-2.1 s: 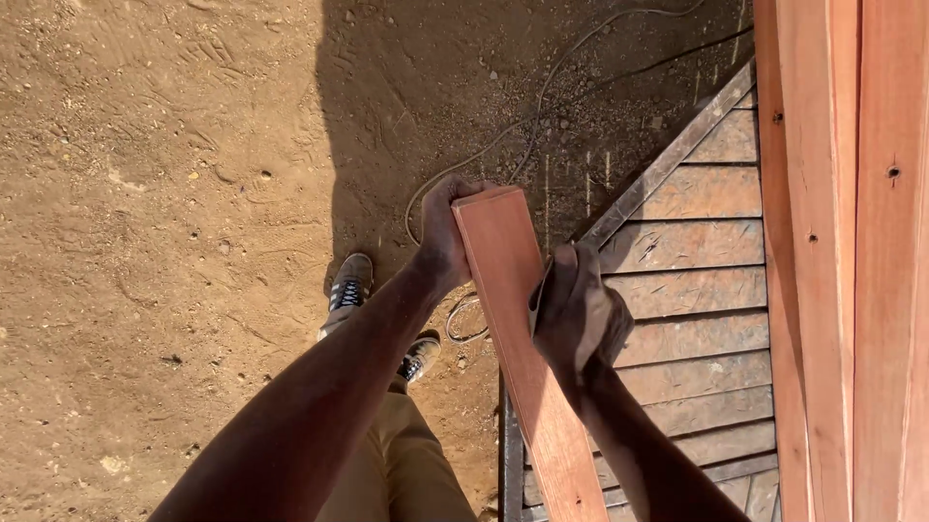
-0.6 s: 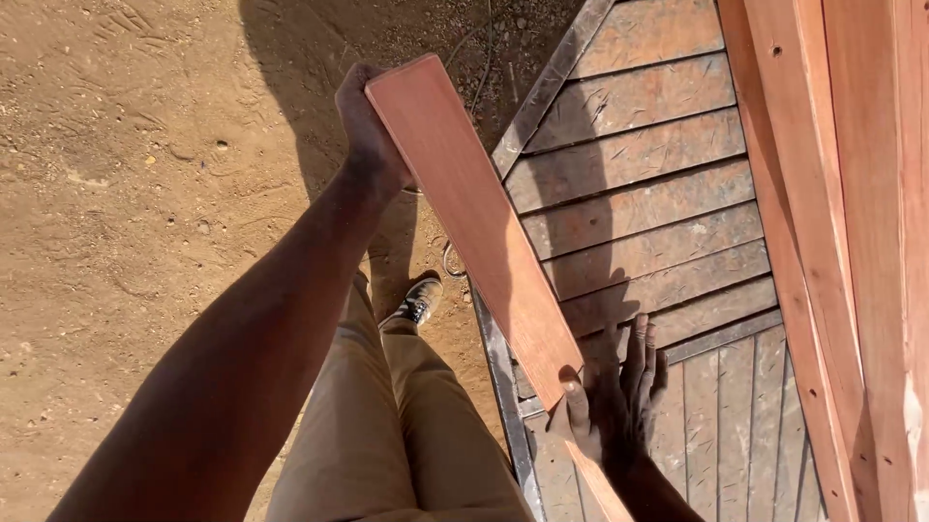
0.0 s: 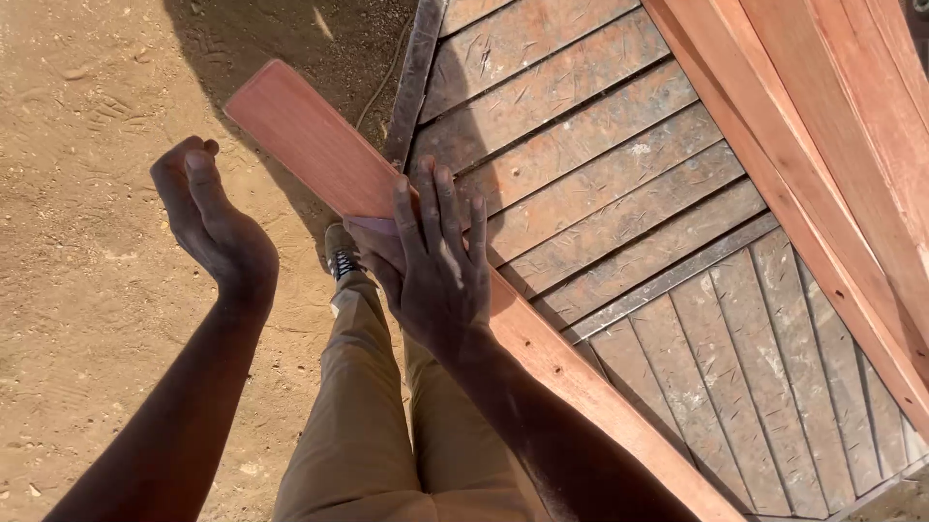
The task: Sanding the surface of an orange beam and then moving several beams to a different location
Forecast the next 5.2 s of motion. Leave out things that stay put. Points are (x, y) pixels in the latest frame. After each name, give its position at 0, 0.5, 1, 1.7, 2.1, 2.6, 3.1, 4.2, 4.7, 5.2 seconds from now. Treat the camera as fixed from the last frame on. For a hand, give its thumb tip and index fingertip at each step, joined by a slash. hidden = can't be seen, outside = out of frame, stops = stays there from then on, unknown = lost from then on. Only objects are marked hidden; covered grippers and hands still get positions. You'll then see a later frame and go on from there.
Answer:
long orange wooden beam: (530, 336) (612, 414) (617, 416) (613, 418) (599, 417) (586, 409) (609, 433) (588, 416) (579, 409) (565, 400)
brown sandpaper sheet: (377, 239) (503, 388) (707, 479) (700, 412) (678, 443) (635, 418) (533, 262) (655, 412) (646, 402) (604, 356)
left hand: (191, 163)/(208, 149) (470, 407)/(489, 348) (549, 260)/(549, 206) (535, 254)/(540, 202) (534, 248)/(520, 231) (526, 241)/(512, 229) (514, 223)/(497, 228) (519, 236)/(533, 203) (518, 239)/(519, 217) (520, 230)/(515, 221)
right hand: (365, 249)/(401, 182) (491, 385)/(512, 408) (702, 483)/(710, 496) (739, 410)/(743, 414) (711, 439)/(711, 458) (671, 387)/(686, 388) (558, 269)/(551, 257) (657, 404)/(661, 416) (644, 397)/(646, 412) (600, 354)/(616, 366)

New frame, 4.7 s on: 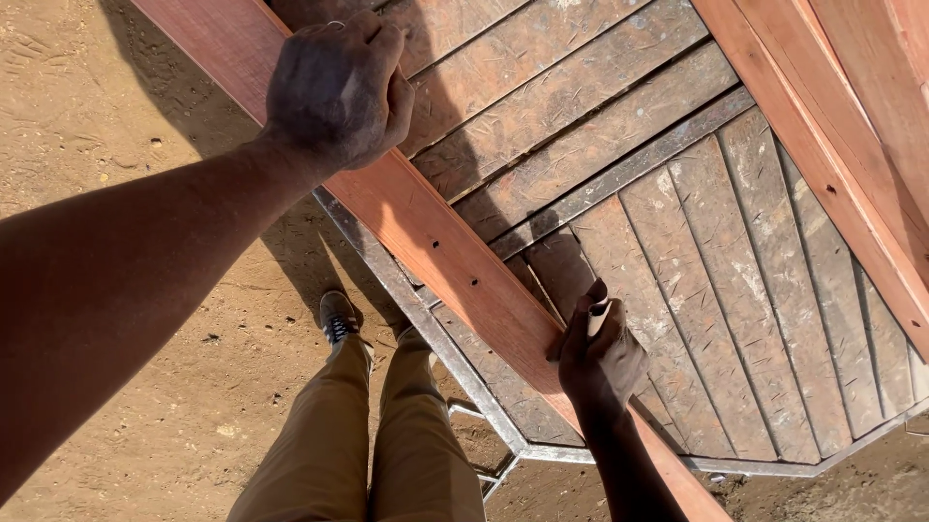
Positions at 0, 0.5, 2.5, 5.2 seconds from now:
long orange wooden beam: (501, 312) (483, 301) (543, 362) hidden
brown sandpaper sheet: (592, 307) (536, 251) (453, 227) (606, 378)
left hand: (397, 83)/(393, 50) (401, 73)/(391, 59) (420, 23)/(406, 23) unknown
right hand: (588, 300)/(594, 319) (529, 247)/(551, 263) (484, 229)/(539, 185) (604, 378)/(673, 380)

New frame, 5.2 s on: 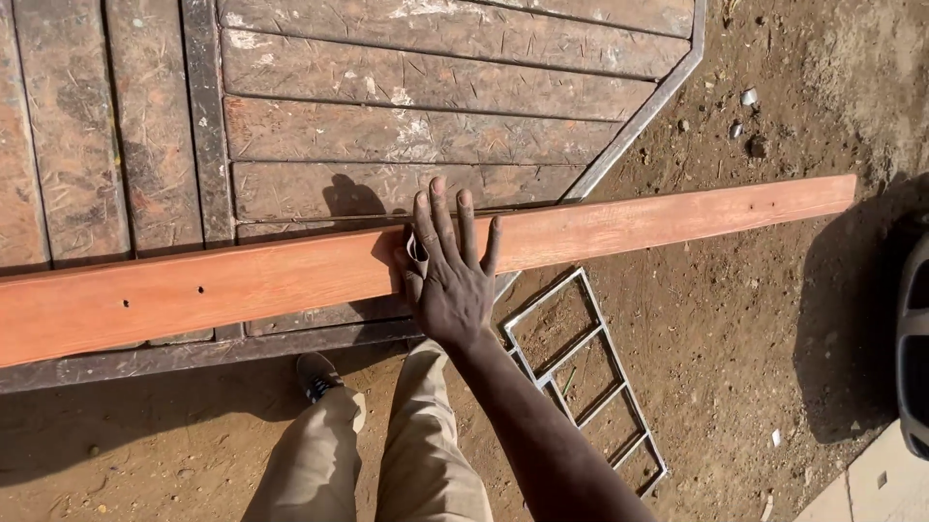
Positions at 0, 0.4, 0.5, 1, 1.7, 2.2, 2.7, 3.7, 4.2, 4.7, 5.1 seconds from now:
long orange wooden beam: hidden (443, 254) (474, 247) (567, 235) (581, 232) (594, 228) (582, 227) (572, 236) (561, 243) (552, 250) (580, 234)
brown sandpaper sheet: (415, 248) (574, 250) (544, 253) (624, 241) (720, 239) (708, 238) (804, 213) (762, 217) (798, 196) (846, 185) (809, 191)
right hand: (421, 248)/(451, 190) (559, 248)/(578, 243) (554, 236)/(547, 237) (663, 229)/(630, 243) (742, 221)/(699, 230) (733, 212)/(678, 222) (824, 198)/(776, 198) (781, 186)/(735, 219) (805, 167)/(782, 216) (860, 157)/(808, 208) (815, 166)/(792, 218)

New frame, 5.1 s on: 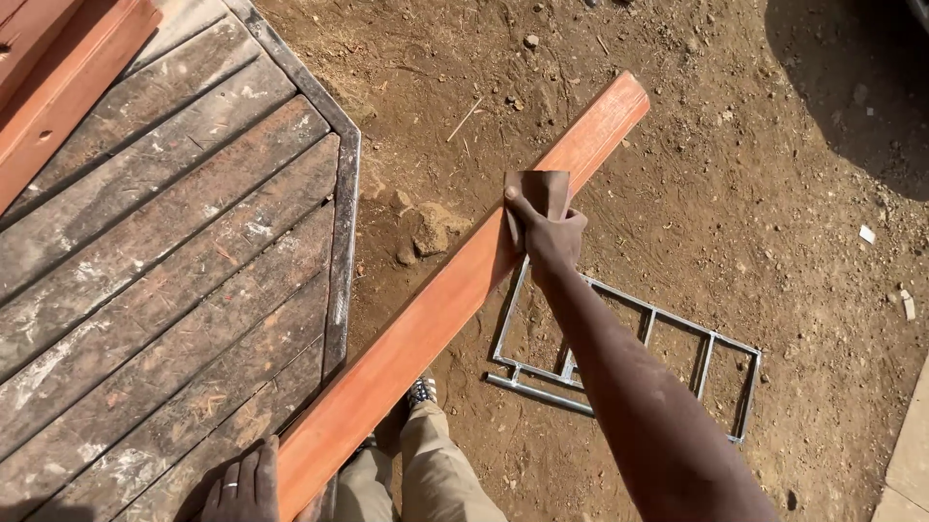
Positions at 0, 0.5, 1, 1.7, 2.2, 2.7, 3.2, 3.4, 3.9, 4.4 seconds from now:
long orange wooden beam: (392, 360) (320, 436) (242, 507) outside outside outside outside outside outside (206, 513)
brown sandpaper sheet: (541, 197) (363, 424) outside outside outside outside outside outside outside (218, 492)
left hand: (280, 447)/(267, 444) (319, 499)/(270, 444) outside outside outside outside outside/(178, 503) outside outside (218, 496)/(207, 504)
right hand: (509, 191)/(561, 215) (331, 443)/(387, 420) outside outside (289, 481)/(322, 453) (310, 326)/(340, 332) (302, 343)/(313, 360) (293, 348)/(309, 365) (284, 354)/(299, 373) (280, 367)/(304, 374)

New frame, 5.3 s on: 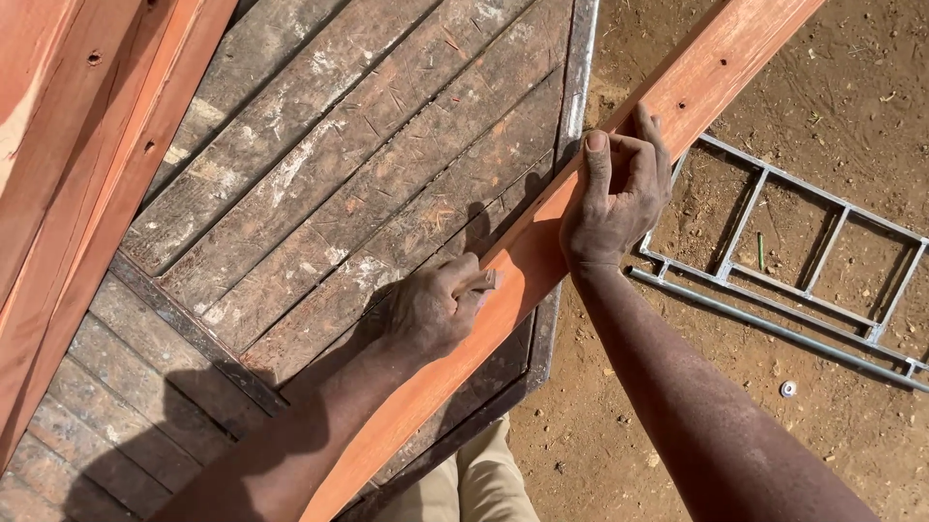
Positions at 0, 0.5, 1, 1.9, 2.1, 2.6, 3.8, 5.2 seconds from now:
long orange wooden beam: (515, 278) (500, 303) (496, 301) (488, 321) (509, 285) (516, 294) (406, 391) (682, 104)
brown sandpaper sheet: (476, 283) (429, 321) (437, 335) (532, 224) (455, 313) (471, 295) (307, 448) (621, 152)
left hand: (480, 291)/(481, 291) (428, 325)/(426, 322) (456, 321)/(424, 331) (524, 227)/(511, 231) (467, 301)/(439, 305) (492, 258)/(463, 272) (317, 440)/(302, 444) (636, 135)/(604, 136)
right hand: (598, 135)/(601, 144) (594, 133)/(600, 145) (581, 135)/(587, 152) (620, 137)/(610, 136) (630, 134)/(619, 130) (638, 140)/(635, 118) (599, 142)/(593, 136) outside

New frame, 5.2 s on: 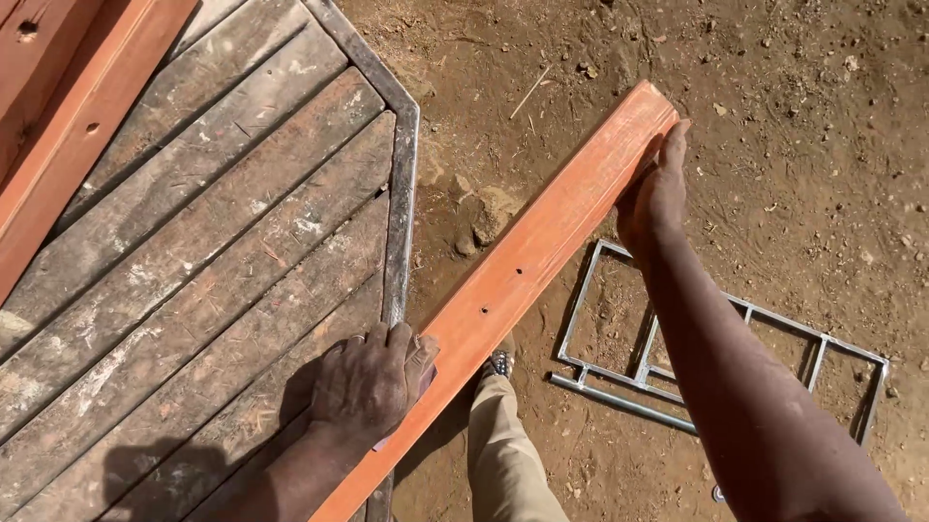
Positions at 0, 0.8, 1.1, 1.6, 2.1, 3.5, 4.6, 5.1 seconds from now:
long orange wooden beam: (464, 331) (557, 204) (519, 260) (443, 343) (300, 261) (378, 303) (373, 324) (377, 285)
brown sandpaper sheet: (421, 365) (534, 235) (600, 116) (497, 172) (449, 379) (425, 320) (438, 248) (388, 369)
left hand: (434, 349)/(406, 348) (543, 214)/(511, 213) (619, 80)/(575, 88) (514, 165)/(479, 154) (334, 295)/(321, 259) (361, 289)/(347, 306) (364, 283)/(352, 295) (357, 289)/(346, 304)
right hand: (687, 127)/(670, 126) (666, 99)/(647, 111) (649, 98)/(634, 95) (529, 186)/(516, 159) (450, 318)/(437, 318) (434, 261)/(467, 295) (456, 191)/(466, 232) (390, 311)/(421, 338)

